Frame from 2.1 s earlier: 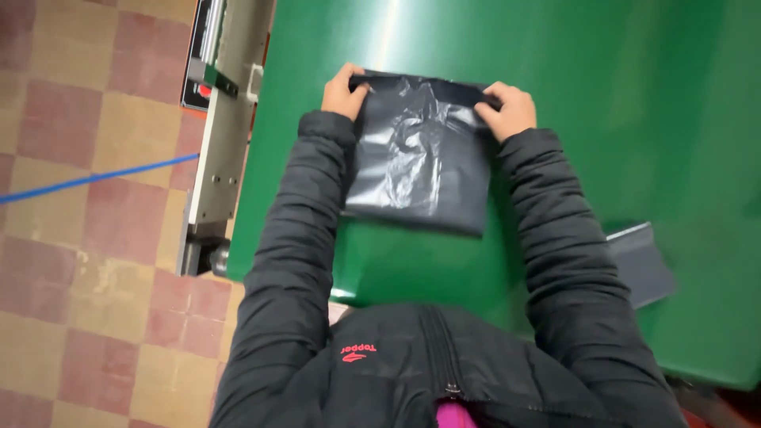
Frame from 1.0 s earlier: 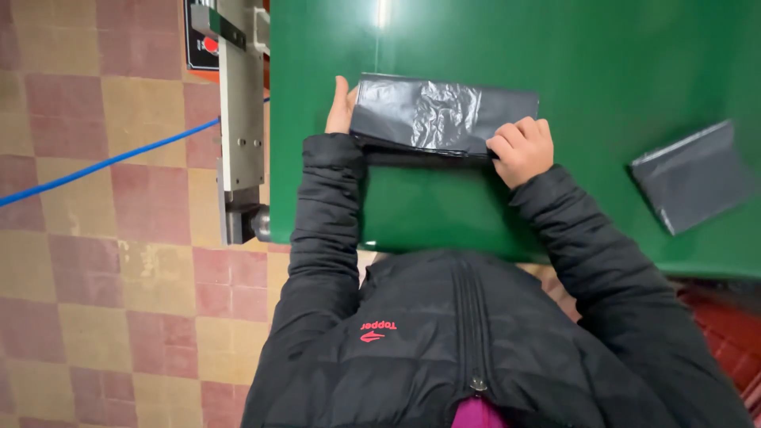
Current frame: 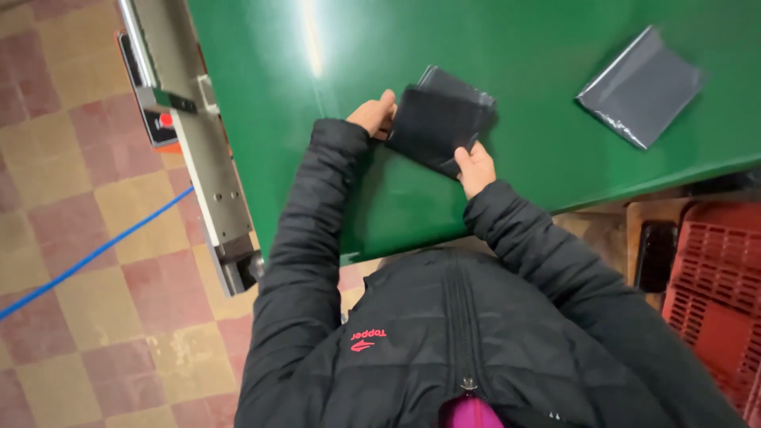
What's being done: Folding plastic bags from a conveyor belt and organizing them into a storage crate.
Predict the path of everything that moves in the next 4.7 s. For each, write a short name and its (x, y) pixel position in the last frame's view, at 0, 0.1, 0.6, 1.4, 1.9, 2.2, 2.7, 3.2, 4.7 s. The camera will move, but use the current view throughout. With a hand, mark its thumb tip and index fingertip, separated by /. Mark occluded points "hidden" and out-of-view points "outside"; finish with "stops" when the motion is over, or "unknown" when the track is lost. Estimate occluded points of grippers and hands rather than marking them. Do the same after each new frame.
black plastic bag: (440, 122) (445, 123) (504, 127) (620, 89) outside outside outside outside outside
black plastic bag: (640, 88) (640, 88) (640, 88) (633, 116) outside outside outside hidden hidden
black plastic bag: hidden hidden hidden hidden hidden hidden hidden outside (660, 27)
left hand: (398, 99)/(405, 125) (408, 107)/(401, 117) (484, 118)/(470, 109) (635, 72)/(621, 44) outside outside (678, 216)/(641, 228) (601, 216)/(587, 201) outside/(534, 1)
right hand: (453, 151)/(447, 137) (466, 141)/(459, 128) (521, 142)/(534, 129) (660, 88)/(722, 70) outside outside outside (744, 168)/outside outside/(715, 12)

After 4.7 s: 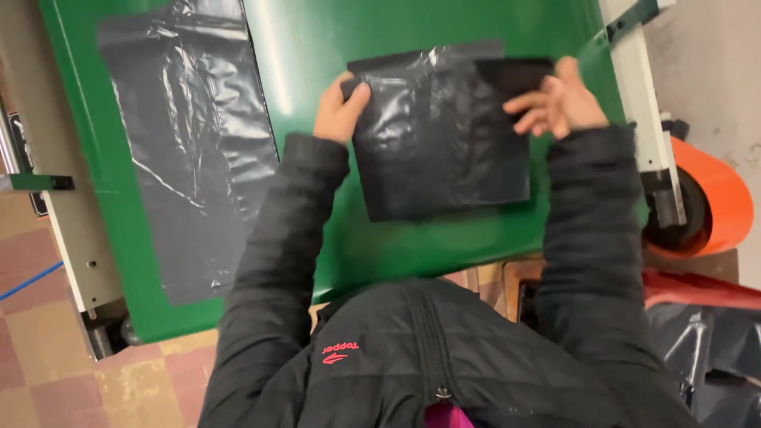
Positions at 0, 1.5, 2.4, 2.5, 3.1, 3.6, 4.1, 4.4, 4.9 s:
black plastic bag: (442, 133) (437, 167) (477, 178) (477, 178) (485, 167) stops
black plastic bag: (190, 149) (190, 149) (190, 149) (190, 149) (49, 294) outside (179, 163) (181, 139) (134, 156)
left hand: (366, 89)/(361, 96) (372, 177)/(355, 152) (451, 164)/(433, 163) (446, 164)/(426, 160) (279, 290)/(251, 265) (237, 329)/(227, 313) (152, 113)/(147, 119) (163, 109)/(153, 110) (170, 147)/(213, 135)
right hand: (569, 65)/(532, 105) (495, 188)/(487, 182) (498, 189)/(481, 183) (505, 191)/(494, 191) (294, 267)/(290, 233) (314, 284)/(302, 278) (265, 77)/(273, 67) (248, 72)/(247, 50) (247, 109)/(241, 97)

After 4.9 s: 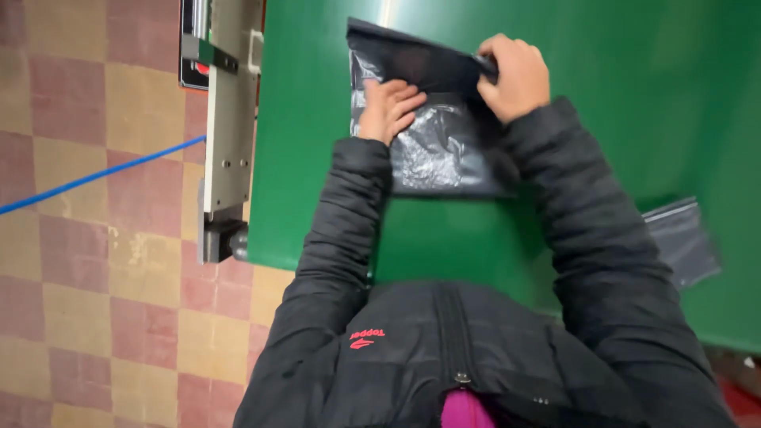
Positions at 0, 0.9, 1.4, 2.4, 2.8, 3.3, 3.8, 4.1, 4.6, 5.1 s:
black plastic bag: (681, 244) (681, 244) (681, 244) (639, 257) (736, 349) outside outside hidden hidden hidden
black plastic bag: (430, 117) (430, 171) (460, 190) (665, 241) (751, 337) outside outside hidden hidden hidden
left hand: (367, 79)/(407, 81) (379, 204)/(373, 200) (436, 173)/(414, 163) (667, 230)/(673, 195) (751, 336)/outside (729, 417)/(721, 408) (631, 323)/(611, 320) (589, 295)/(571, 290) (448, 248)/(438, 242) (513, 284)/(503, 268)
right hand: (484, 79)/(488, 65) (400, 230)/(392, 203) (470, 217)/(468, 200) (674, 254)/(719, 256) (744, 334)/outside outside outside outside (597, 245)/(626, 243) (669, 246)/(702, 244)

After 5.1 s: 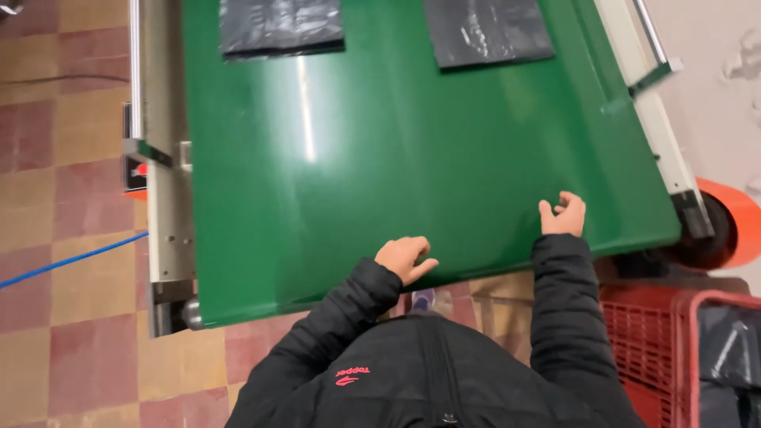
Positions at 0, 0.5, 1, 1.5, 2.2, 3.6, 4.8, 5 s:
black plastic bag: (487, 26) (487, 26) (525, 152) (520, 170) (500, 167) (539, 192) stops
black plastic bag: (281, 24) (281, 24) (281, 24) (281, 24) (281, 24) (281, 24) (294, 147) (299, 150)
left hand: (434, 263)/(422, 255) (504, 255)/(504, 208) (516, 257)/(512, 228) (476, 193)/(473, 187) (454, 109)/(444, 105) (511, 220)/(511, 216) (338, 235)/(327, 213) (294, 254)/(293, 250)
right hand: (543, 202)/(562, 192) (579, 183)/(616, 177) (592, 197)/(596, 197) (632, 191)/(609, 188) (522, 123)/(531, 95) (505, 240)/(498, 228) (352, 221)/(344, 216) (372, 234)/(369, 231)

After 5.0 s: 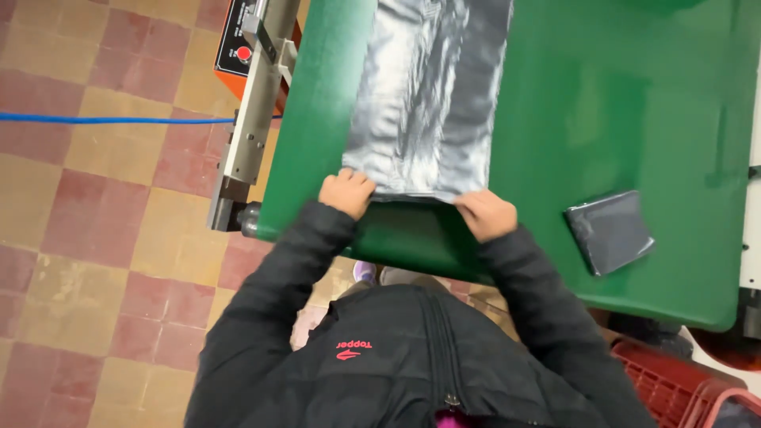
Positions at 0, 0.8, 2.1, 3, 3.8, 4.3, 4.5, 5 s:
black plastic bag: (610, 232) (610, 232) (610, 232) (610, 232) (603, 233) outside outside hidden
black plastic bag: (428, 93) (442, 101) (444, 128) (499, 176) (596, 212) outside outside hidden
left hand: (367, 194)/(369, 189) (408, 14)/(397, 10) (392, 141)/(393, 136) (505, 156)/(503, 142) (616, 201)/(619, 184) (759, 267)/outside (690, 264)/(668, 261) (541, 225)/(520, 234)
right hand: (459, 205)/(458, 201) (496, 40)/(508, 18) (448, 159)/(443, 132) (518, 197)/(535, 193) (638, 225)/(702, 209) outside (719, 417)/(727, 407) (701, 370)/(693, 387)

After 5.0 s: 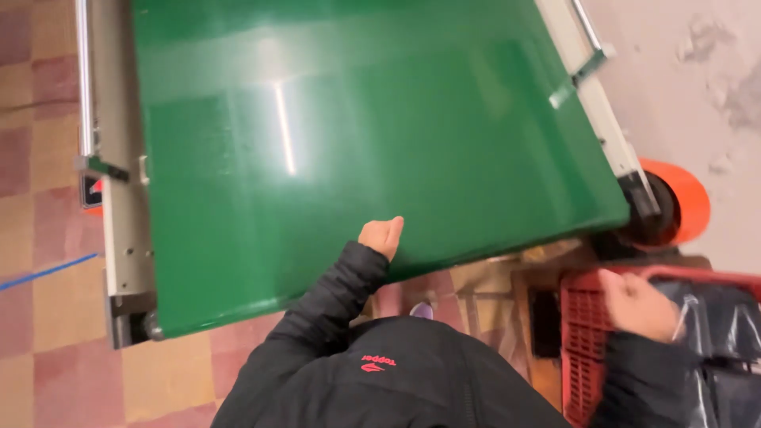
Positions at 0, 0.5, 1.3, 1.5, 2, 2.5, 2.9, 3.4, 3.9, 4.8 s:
black plastic bag: hidden hidden outside outside outside (475, 134) (447, 149) (447, 151) (441, 143) (450, 166)
left hand: (400, 220)/(394, 235) (267, 236)/(260, 247) (355, 231)/(345, 221) (387, 235)/(376, 220) (448, 258)/(447, 210) (456, 232)/(451, 228) (401, 140)/(398, 146) (397, 109)/(389, 107) (451, 151)/(448, 142) (409, 207)/(411, 190)
right hand: (604, 280)/(610, 299) (409, 201)/(420, 193) (489, 200)/(513, 191) (500, 196)/(525, 186) (522, 180)/(560, 173) (559, 187)/(572, 171) (566, 129)/(521, 147) (494, 101)/(503, 103) (471, 116)/(475, 105) (490, 193)/(484, 183)

